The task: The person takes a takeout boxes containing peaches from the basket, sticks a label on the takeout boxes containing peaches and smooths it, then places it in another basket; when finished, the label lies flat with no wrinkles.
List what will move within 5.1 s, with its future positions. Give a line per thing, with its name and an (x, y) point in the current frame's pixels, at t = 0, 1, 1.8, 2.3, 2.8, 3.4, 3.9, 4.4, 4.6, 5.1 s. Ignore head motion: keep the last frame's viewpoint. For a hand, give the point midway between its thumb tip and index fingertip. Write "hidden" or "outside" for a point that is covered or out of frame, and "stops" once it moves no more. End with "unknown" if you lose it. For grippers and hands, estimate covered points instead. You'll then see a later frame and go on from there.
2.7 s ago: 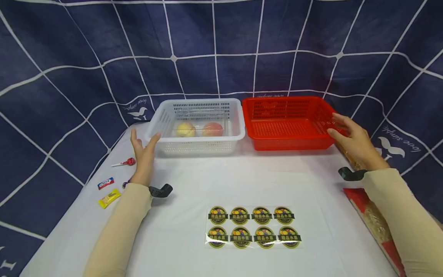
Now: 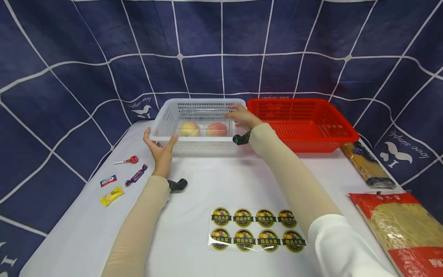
clear takeout box of peaches: (204, 127) (202, 127) (207, 121) (217, 113) (237, 108) (253, 121) (255, 145) (255, 169) stops
right hand: (224, 112) (218, 123) (224, 108) (236, 97) (263, 95) (280, 111) (288, 138) (289, 163) (287, 168) (282, 166)

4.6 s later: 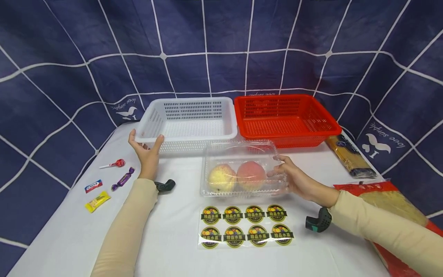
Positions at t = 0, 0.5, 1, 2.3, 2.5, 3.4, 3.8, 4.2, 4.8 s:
round black and gold fruit label: (210, 215) (210, 215) (210, 215) (210, 215) (210, 215) (212, 214) (213, 216) (217, 223) (238, 190)
left hand: (142, 131) (141, 132) (140, 129) (186, 202) (191, 207) (203, 212) (203, 213) (201, 213) (195, 173)
right hand: (273, 164) (269, 162) (269, 152) (222, 199) (216, 212) (210, 213) (212, 218) (216, 223) (234, 189)

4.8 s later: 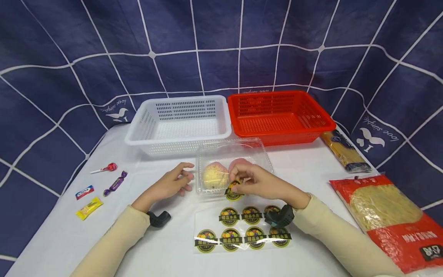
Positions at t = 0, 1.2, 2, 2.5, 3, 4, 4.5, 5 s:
clear takeout box of peaches: (233, 166) (233, 167) (234, 167) (235, 168) (234, 169) (232, 173) (220, 172) (225, 136)
round black and gold fruit label: (234, 191) (234, 153) (234, 156) (234, 156) (233, 157) (231, 161) (221, 158) (225, 123)
left hand: (189, 175) (198, 160) (199, 161) (199, 162) (196, 159) (197, 161) (181, 155) (182, 122)
right hand: (230, 190) (228, 148) (236, 155) (256, 134) (326, 101) (329, 124) stops

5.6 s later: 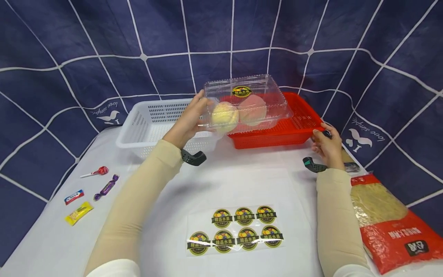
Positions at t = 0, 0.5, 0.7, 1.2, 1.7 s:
clear takeout box of peaches: (244, 106) (264, 104) (266, 109) (270, 118) (268, 119)
round black and gold fruit label: (242, 92) (263, 93) (265, 99) (267, 109) (266, 111)
left hand: (205, 94) (231, 95) (235, 99) (240, 107) (241, 107)

